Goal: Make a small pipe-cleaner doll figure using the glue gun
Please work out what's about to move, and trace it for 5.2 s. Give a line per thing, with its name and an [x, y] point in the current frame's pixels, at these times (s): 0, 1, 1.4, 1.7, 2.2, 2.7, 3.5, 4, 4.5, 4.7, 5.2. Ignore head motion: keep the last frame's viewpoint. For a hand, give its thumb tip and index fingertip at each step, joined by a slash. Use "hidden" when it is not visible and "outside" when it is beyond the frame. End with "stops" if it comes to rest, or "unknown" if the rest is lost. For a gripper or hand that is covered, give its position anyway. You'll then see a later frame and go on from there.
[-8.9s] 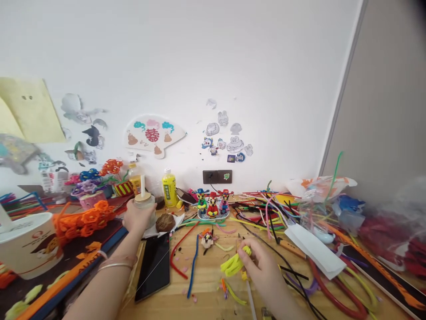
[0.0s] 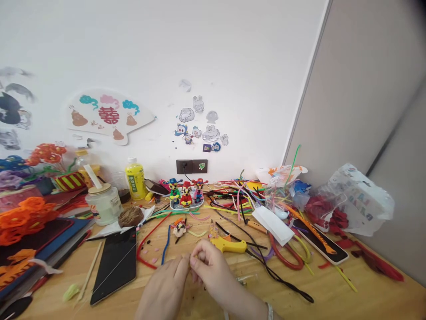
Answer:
bunch of folded yellow pipe cleaners: hidden hidden [183, 253] [182, 253] [159, 245] [159, 249] [151, 248] [165, 263] [175, 274] hidden hidden
yellow pipe cleaner: hidden hidden [227, 186] [242, 161] [185, 254] [187, 295] [186, 283] [181, 307] [185, 296] [183, 298] [201, 252]

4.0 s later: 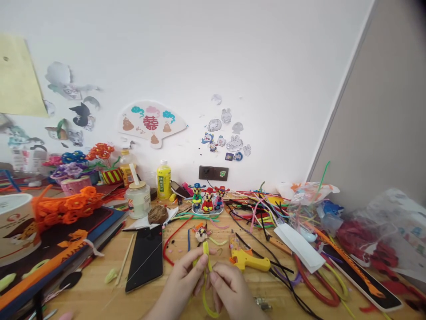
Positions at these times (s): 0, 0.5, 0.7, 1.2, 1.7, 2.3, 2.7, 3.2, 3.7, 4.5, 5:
bunch of folded yellow pipe cleaners: [196, 263] [205, 277] hidden hidden hidden hidden hidden hidden hidden hidden hidden
yellow pipe cleaner: [211, 312] [215, 302] [213, 303] [228, 259] [233, 257] [232, 256] [227, 264] [214, 270] [214, 271] [221, 245] [219, 245]
left hand: [211, 255]/[212, 261] [223, 271]/[218, 290] [225, 273]/[223, 292] [221, 273]/[215, 298] [225, 278]/[215, 299] [212, 288]/[214, 297] [212, 261]/[205, 278] [213, 264]/[207, 287] [209, 268]/[206, 288] [175, 217]/[168, 220] unknown
right hand: [210, 271]/[212, 295] [220, 263]/[213, 267] [218, 271]/[219, 273] [242, 236]/[243, 246] [250, 231]/[248, 236] [246, 234]/[246, 241] [243, 240]/[241, 249] [214, 272]/[219, 284] [213, 273]/[216, 285] [232, 249]/[231, 265] [231, 249]/[230, 263]

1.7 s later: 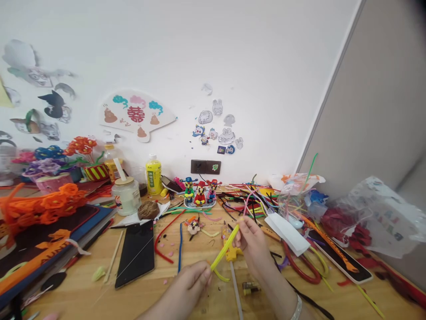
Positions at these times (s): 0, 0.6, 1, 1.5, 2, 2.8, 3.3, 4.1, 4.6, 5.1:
yellow pipe cleaner: [224, 248] [223, 247] [218, 255] [205, 262] [205, 262] [212, 237] [211, 237] [215, 233] stops
left hand: [216, 268]/[206, 289] [204, 278]/[206, 286] [203, 253]/[197, 269] [204, 256]/[198, 278] [200, 260]/[198, 279] [165, 213]/[159, 216] unknown
right hand: [241, 222]/[238, 227] [236, 225]/[236, 232] [233, 231]/[232, 240] [206, 263]/[211, 274] [204, 265]/[208, 276] [223, 241]/[222, 256] [223, 240]/[221, 254] [226, 236]/[225, 250] stops

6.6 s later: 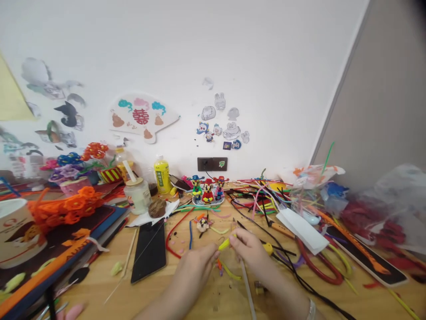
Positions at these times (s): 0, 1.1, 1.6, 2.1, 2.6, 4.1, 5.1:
bunch of folded yellow pipe cleaners: hidden hidden hidden hidden hidden [182, 234] [209, 264]
yellow pipe cleaner: [224, 244] [208, 280] hidden hidden hidden hidden hidden
yellow pipe cleaner: hidden hidden hidden hidden hidden [190, 261] [225, 277]
left hand: [215, 252]/[214, 268] [201, 237]/[211, 228] unknown
right hand: [228, 236]/[234, 250] [209, 266]/[206, 262] [214, 258]/[209, 261] [261, 201]/[258, 203] [257, 203]/[257, 198] [231, 261]/[225, 271] [228, 235]/[230, 242]

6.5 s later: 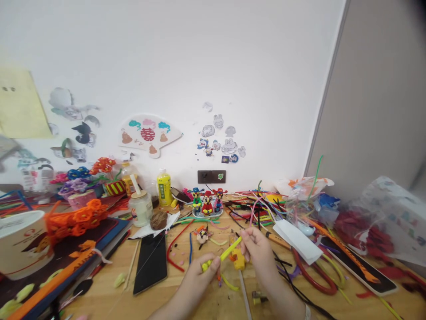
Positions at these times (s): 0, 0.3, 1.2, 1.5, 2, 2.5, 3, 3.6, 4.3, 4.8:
bunch of folded yellow pipe cleaners: [206, 266] [207, 263] hidden hidden hidden [213, 273] [199, 255] [201, 260] [202, 263] [206, 265]
yellow pipe cleaner: [229, 251] [231, 249] [233, 248] [235, 246] [234, 248] [234, 249] [225, 254] [218, 258] [226, 257] [221, 259]
left hand: [223, 258]/[218, 278] [223, 258]/[222, 273] [212, 270]/[215, 272] [212, 270]/[216, 271] unknown
right hand: [242, 229]/[243, 241] [247, 226]/[249, 237] [249, 228]/[250, 237] [252, 226]/[253, 234] [254, 223]/[254, 232] [245, 229]/[243, 232] [239, 239]/[234, 247] [219, 265]/[224, 278] [227, 256]/[224, 254] [223, 259]/[222, 267]

